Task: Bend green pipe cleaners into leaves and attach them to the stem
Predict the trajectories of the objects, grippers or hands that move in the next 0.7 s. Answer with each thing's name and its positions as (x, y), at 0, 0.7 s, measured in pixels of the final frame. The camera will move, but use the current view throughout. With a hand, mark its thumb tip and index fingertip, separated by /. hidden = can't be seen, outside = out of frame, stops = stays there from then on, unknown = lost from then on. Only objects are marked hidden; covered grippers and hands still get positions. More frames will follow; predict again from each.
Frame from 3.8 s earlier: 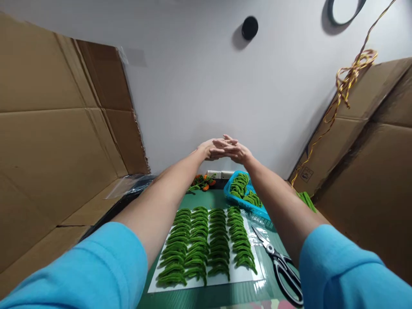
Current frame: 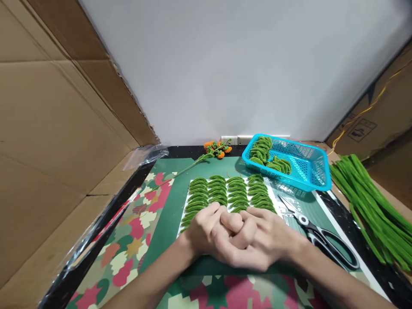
left hand: (239, 226)/(229, 236) (240, 241)/(224, 261)
right hand: (231, 238)/(213, 236) (248, 251)/(257, 267)

